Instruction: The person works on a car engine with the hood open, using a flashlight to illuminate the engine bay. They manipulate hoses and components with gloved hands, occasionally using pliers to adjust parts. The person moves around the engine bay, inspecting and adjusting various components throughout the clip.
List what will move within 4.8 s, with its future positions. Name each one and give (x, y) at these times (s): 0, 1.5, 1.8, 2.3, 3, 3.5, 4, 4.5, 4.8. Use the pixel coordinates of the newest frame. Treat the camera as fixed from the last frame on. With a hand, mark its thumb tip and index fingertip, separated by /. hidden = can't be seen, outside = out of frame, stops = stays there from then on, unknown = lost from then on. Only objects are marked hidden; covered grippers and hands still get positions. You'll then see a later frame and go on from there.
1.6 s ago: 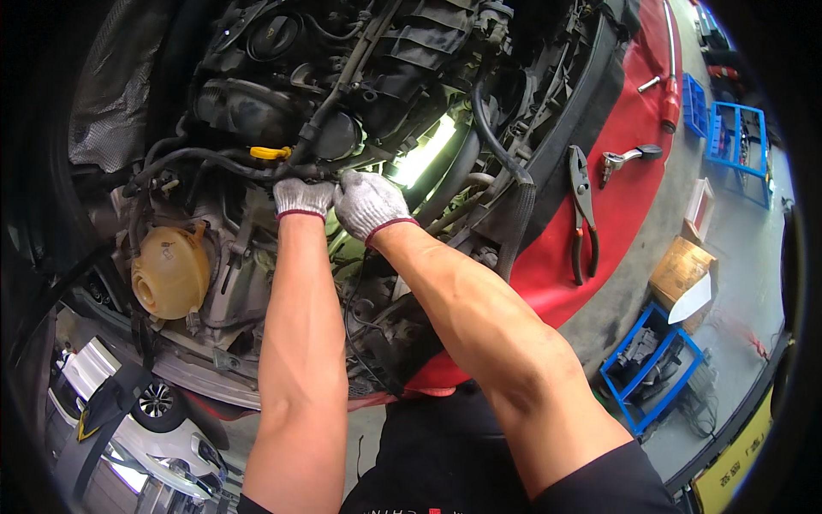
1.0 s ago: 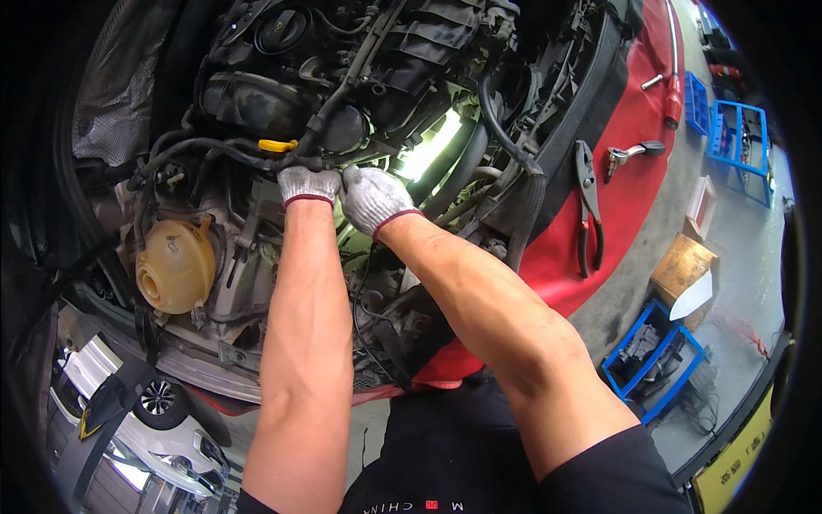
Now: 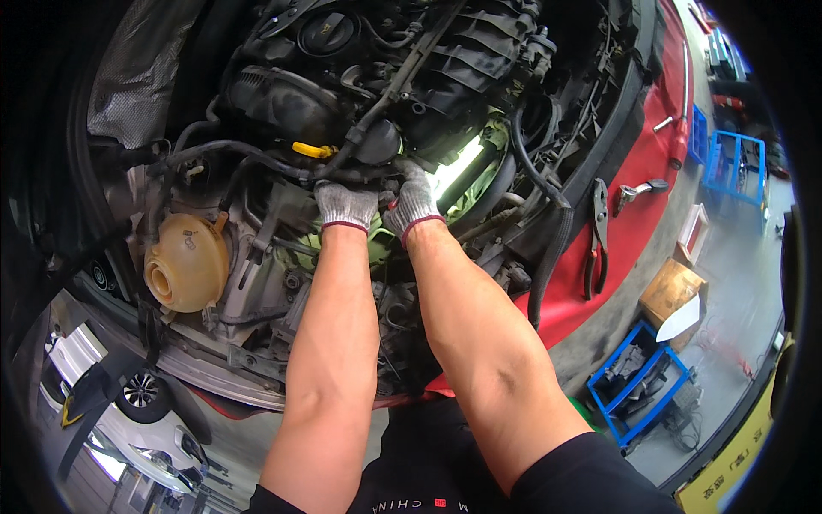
short black coolant hose: (308, 184) (290, 160) (282, 171) (269, 190) (262, 189) (255, 179) (249, 194) (269, 204) (269, 204)
small metal hook pick: (392, 204) hidden hidden hidden hidden (364, 238) (428, 318) (466, 354) (541, 367)
left hand: (330, 147)/(354, 133) (318, 162)/(324, 148) (301, 162)/(321, 162) (287, 180)/(302, 174) (278, 177)/(295, 175) (280, 177)/(302, 171) (260, 205)/(266, 207) (378, 178)/(377, 185) (395, 176)/(399, 174)
right hand: (397, 157)/(397, 161) (403, 155)/(399, 159) (403, 151)/(398, 155) (408, 147)/(406, 155) (397, 169)/(385, 185) (351, 254)/(349, 263) (421, 350)/(408, 338) (459, 395)/(440, 365) (525, 394)/(508, 369)

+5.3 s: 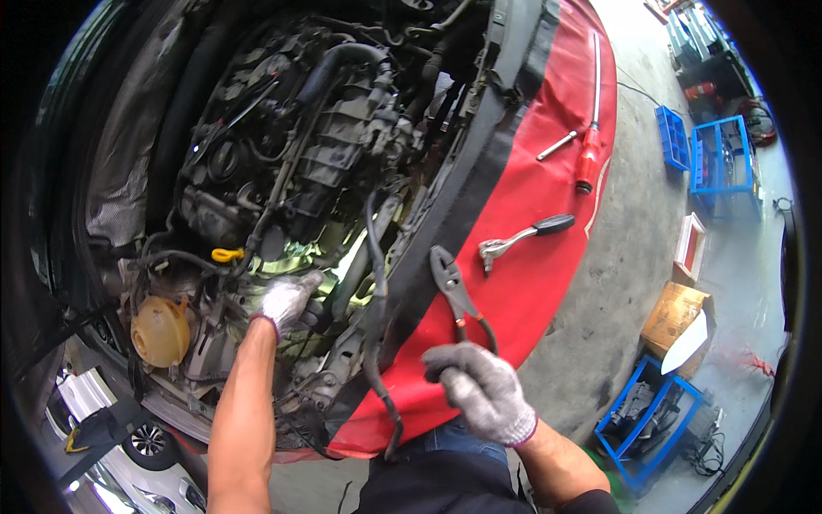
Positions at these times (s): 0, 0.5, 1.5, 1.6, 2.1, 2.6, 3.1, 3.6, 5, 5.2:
LED work light: (331, 278) hidden hidden hidden (367, 233) hidden hidden hidden hidden hidden
small metal hook pick: (460, 337) hidden hidden hidden (620, 39) hidden hidden hidden hidden hidden
left hand: (318, 268)/(315, 284) (355, 225)/(338, 225) (357, 229)/(348, 222) (358, 229)/(350, 230) (347, 259)/(344, 262) (353, 287)/(338, 278) (324, 292)/(319, 295) (351, 287)/(342, 270) (344, 308)/(326, 305) (349, 308)/(329, 309)
right hand: (454, 373)/(437, 355) (514, 301)/(500, 288) (513, 298)/(500, 284) (515, 298)/(501, 287) (625, 62)/(604, 52) (597, 18)/(597, 15) (582, 13)/outside (583, 10)/outside unknown

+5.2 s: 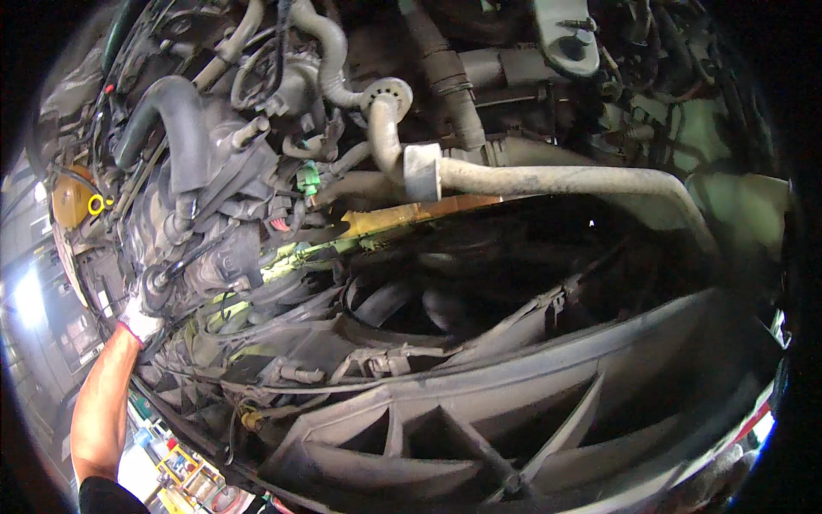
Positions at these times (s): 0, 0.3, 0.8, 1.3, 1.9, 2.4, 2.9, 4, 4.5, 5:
long thin black hose: (152, 341) (152, 341) (152, 341) (152, 341) (152, 341) (152, 341) (152, 341) (141, 279) (120, 295) (118, 258)
left hand: (162, 308)/(160, 286) (166, 299)/(165, 279) (163, 281)/(182, 257) (185, 263)/(184, 260) (201, 264)/(205, 257) (212, 281)/(218, 270) (211, 291)/(209, 287) (139, 293)/(137, 267) (110, 332)/(109, 306) unknown

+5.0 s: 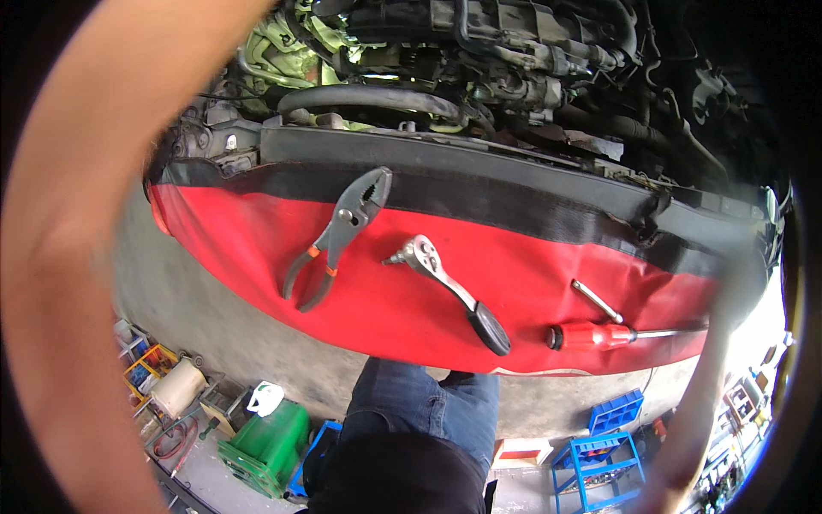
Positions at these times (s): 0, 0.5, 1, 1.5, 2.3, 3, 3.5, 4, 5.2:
LED work light: hidden hidden (396, 90) (412, 114) hidden hidden hidden (391, 100) (371, 98)
long thin black hose: (329, 16) outside outside stops
right hand: (744, 260)/(747, 250) (749, 257)/(752, 247) (741, 264)/(745, 259) (733, 278)/(739, 271) (738, 291)/(738, 285) (740, 302)/(742, 299) (744, 278)/(745, 273) (740, 260)/(742, 259) (741, 249)/(742, 249)

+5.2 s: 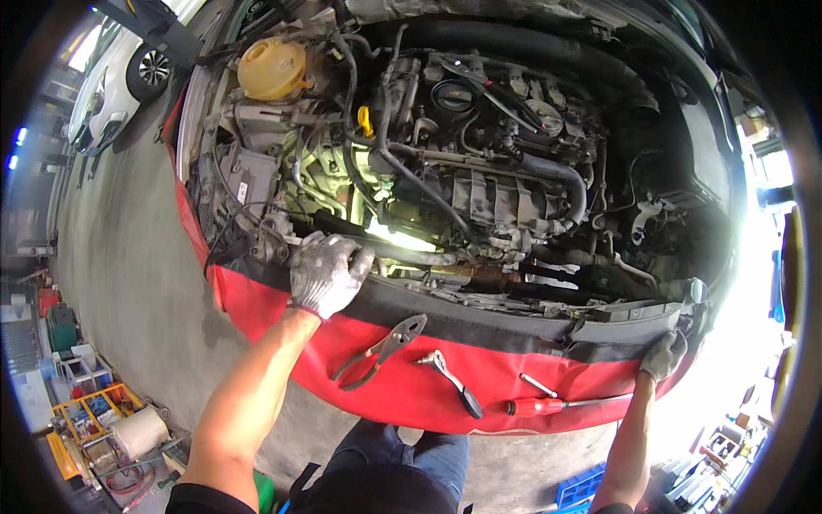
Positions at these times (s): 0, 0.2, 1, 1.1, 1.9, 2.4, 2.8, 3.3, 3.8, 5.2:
thick curved rubber hose: (565, 175) (565, 175) (565, 175) (565, 175) (565, 175) (565, 175) (565, 175) (565, 175) (565, 175) (568, 201)
left hand: (368, 252)/(354, 255) (371, 251)/(353, 254) (362, 251)/(347, 250) (362, 251)/(346, 249) (359, 250)/(345, 250) (356, 250)/(343, 251) (351, 250)/(338, 248) (327, 249)/(332, 242) (324, 244)/(323, 241) (576, 176)/(556, 164)
right hand: (675, 332)/(678, 331) (676, 331)/(678, 330) (675, 330)/(676, 331) (674, 330)/(675, 331) (671, 331)/(673, 331) (670, 331)/(673, 331) (670, 330)/(672, 330) (668, 329)/(673, 330) (669, 330)/(672, 330) (660, 351)/(656, 346)

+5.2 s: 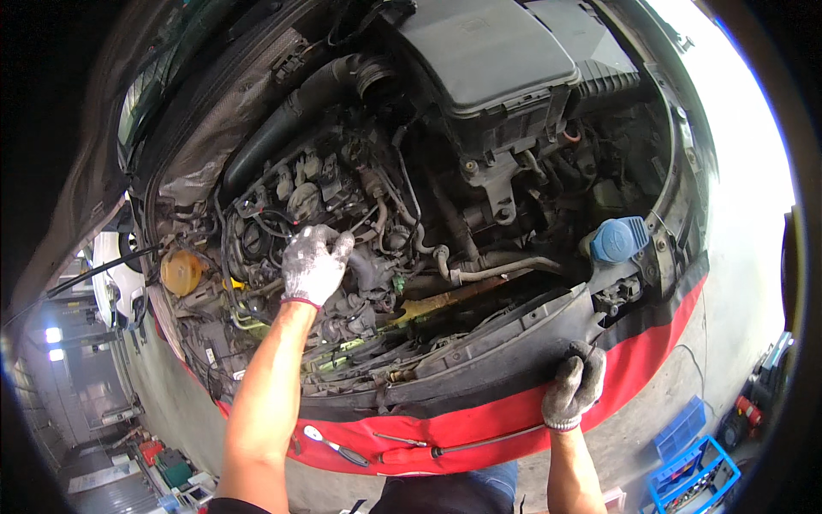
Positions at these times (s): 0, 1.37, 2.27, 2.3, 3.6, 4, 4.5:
thick curved rubber hose: (360, 263) (379, 341) stops
metal coolant pipe with hose end: (283, 279) (283, 279) (305, 269) (305, 268) (313, 267) (305, 262) (312, 262)
left hand: (348, 239)/(332, 239) (287, 311)/(286, 306) (263, 278)/(273, 283) (263, 280)/(273, 284) (267, 247)/(280, 258) (281, 241)/(299, 256) (287, 243)/(302, 262)
right hand: (575, 360)/(574, 350) (417, 261)/(412, 258) (381, 218)/(385, 235) (380, 218)/(384, 234) (385, 227)/(383, 237) (372, 227)/(372, 236) (367, 233)/(365, 246)

